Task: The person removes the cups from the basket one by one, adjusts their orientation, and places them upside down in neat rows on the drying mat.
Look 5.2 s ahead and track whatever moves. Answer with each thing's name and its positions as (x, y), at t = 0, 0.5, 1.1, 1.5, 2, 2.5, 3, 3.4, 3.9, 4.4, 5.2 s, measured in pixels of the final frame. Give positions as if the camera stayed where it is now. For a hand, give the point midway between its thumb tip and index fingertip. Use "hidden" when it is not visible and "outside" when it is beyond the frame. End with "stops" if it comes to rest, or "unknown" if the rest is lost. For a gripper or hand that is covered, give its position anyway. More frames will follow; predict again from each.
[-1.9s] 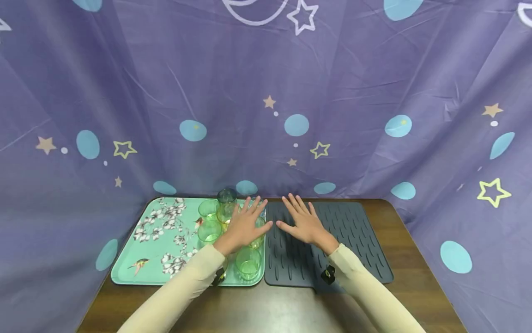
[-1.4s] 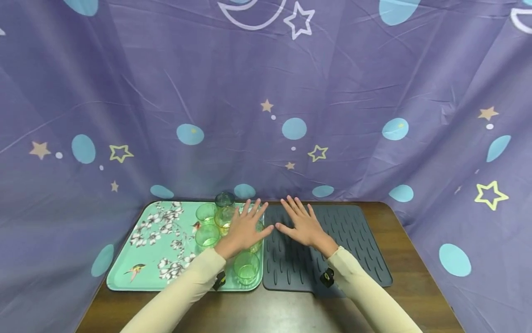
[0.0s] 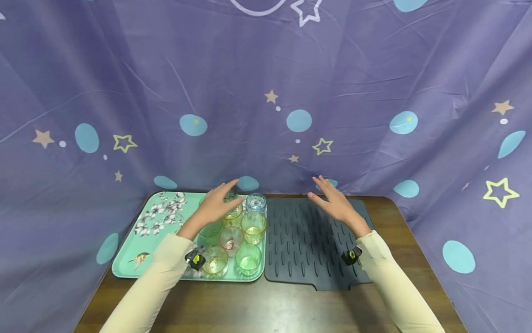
green glass cup: (210, 230) (210, 230) (210, 230) (210, 230) (210, 230) (210, 230) (208, 229) (201, 230) (200, 229) (192, 218) (239, 173)
left hand: (235, 188) (200, 190) (187, 210) (189, 216) (195, 225) (202, 228) (205, 229) (197, 229) (195, 227) (184, 213) (233, 170)
right hand: (305, 186) (351, 186) (372, 224) (373, 234) stops

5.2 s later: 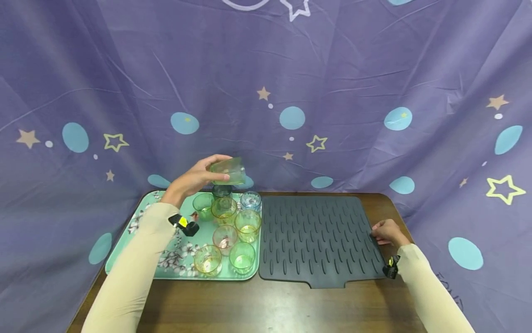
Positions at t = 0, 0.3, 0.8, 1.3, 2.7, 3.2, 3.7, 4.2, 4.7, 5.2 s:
green glass cup: (228, 172) (259, 173) (284, 181) (293, 188) hidden hidden (277, 198) stops
left hand: (225, 169) (256, 171) (279, 181) (288, 187) (278, 194) (278, 198) (275, 195) (269, 177) (227, 168) (191, 186)

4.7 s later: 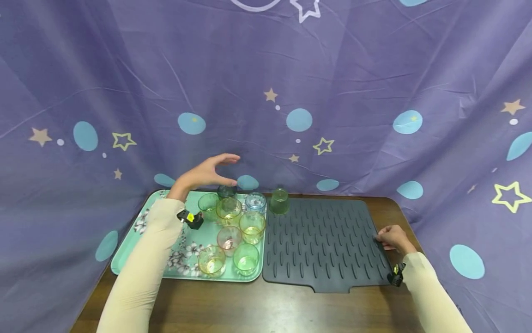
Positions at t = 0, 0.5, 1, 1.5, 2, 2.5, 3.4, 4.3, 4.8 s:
green glass cup: (209, 206) (209, 206) (209, 206) (206, 206) (205, 208) (187, 203) (224, 173) (297, 166) (336, 178)
left hand: (232, 170) (196, 187) (199, 201) (202, 204) (202, 205) (185, 199) (222, 171) (296, 168) (327, 179)

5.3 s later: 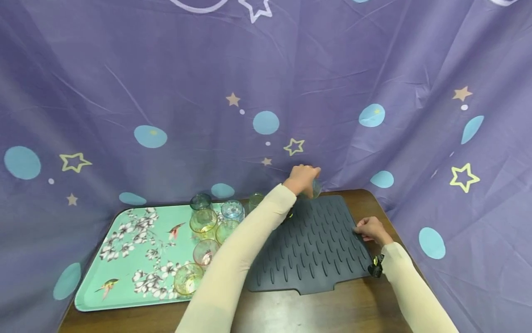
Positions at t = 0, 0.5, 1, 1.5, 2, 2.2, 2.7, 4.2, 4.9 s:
green glass cup: (312, 188) (289, 194) (278, 196) hidden hidden hidden hidden (277, 204) (277, 204)
left hand: (308, 187) (285, 197) (281, 199) (279, 200) (280, 201) (280, 202) (281, 202) (195, 197) (178, 253)

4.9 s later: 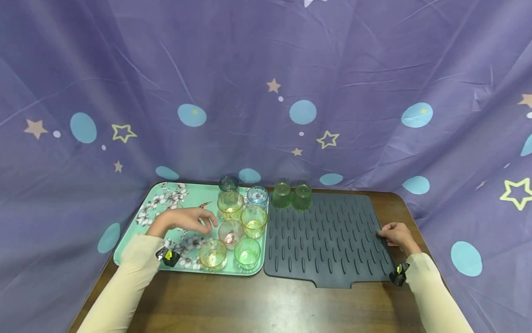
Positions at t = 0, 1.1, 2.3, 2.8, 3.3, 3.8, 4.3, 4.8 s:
amber glass cup: (213, 255) (213, 255) (208, 251) (203, 245) (204, 224) (222, 198) (234, 179) (256, 177)
left hand: (206, 230) (199, 241) (205, 252) (200, 244) (200, 224) (214, 193) (223, 178) (252, 175)

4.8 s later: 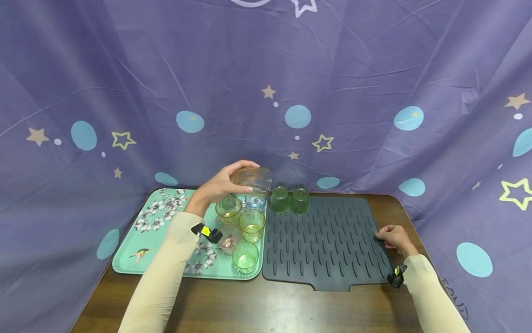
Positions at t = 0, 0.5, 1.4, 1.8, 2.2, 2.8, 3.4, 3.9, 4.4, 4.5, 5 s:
amber glass cup: (254, 180) (286, 183) (318, 191) (327, 194) (326, 198) (323, 200) (323, 200) (319, 203) stops
left hand: (250, 178) (281, 183) (313, 194) (326, 194) (326, 194) (321, 199) (322, 199) (328, 189) (296, 188) (284, 191) (249, 226)

